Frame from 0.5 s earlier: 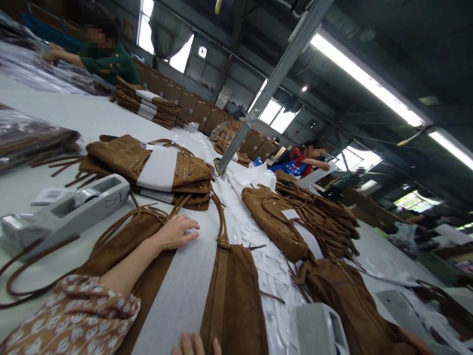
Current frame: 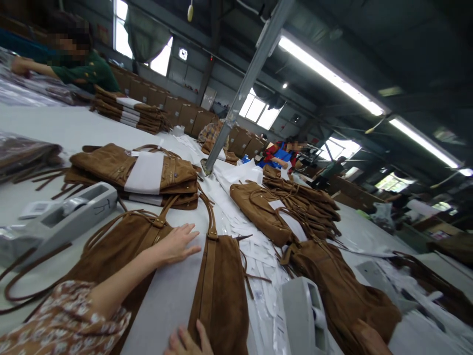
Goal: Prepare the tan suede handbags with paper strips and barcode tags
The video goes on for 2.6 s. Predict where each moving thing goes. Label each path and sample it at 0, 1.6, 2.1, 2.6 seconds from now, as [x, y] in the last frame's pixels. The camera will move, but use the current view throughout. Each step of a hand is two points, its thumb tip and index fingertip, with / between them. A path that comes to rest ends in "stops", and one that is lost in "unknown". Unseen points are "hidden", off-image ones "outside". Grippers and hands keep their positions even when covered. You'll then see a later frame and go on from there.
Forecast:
tan suede handbag: [169, 291] [142, 324] [149, 331] [151, 320]
wide white paper strip: [174, 291] [172, 300] [173, 311] [174, 311]
left hand: [198, 247]/[198, 235] outside outside outside

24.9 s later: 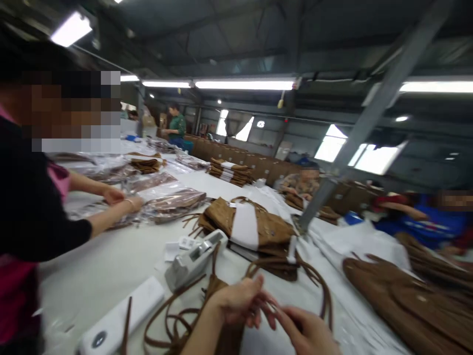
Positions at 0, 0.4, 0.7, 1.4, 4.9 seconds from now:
white barcode tag: hidden hidden hidden outside [240, 304]
thin plastic tag fastener: [268, 304] [269, 306] [266, 302] [250, 311] hidden
left hand: [261, 269]/[279, 310] [269, 301]/[263, 311] [258, 284]/[254, 296] [244, 289]/[237, 295] [250, 277]/[246, 279]
right hand: [277, 313]/[279, 334] [277, 309]/[271, 307] [275, 314]/[279, 337] [262, 327]/[255, 333] [247, 276]/[243, 280]

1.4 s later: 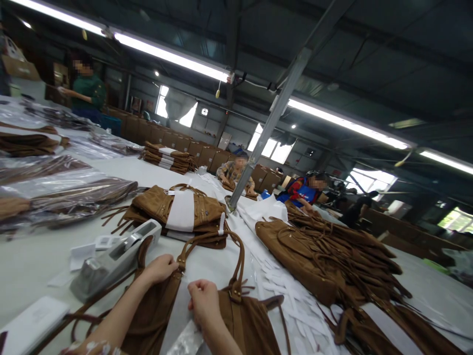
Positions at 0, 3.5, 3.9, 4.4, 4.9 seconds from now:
white barcode tag: [185, 341] [173, 275] [165, 287] stops
thin plastic tag fastener: [183, 277] hidden [180, 257] stops
left hand: [179, 262]/[173, 269] [183, 249]/[180, 253] [179, 253]/[178, 255] [179, 251]/[177, 256] [181, 255]/[181, 261]
right hand: [192, 285]/[186, 292] [180, 249]/[177, 254] [180, 254]/[176, 260] [182, 255]/[178, 260] [184, 254]/[181, 258]

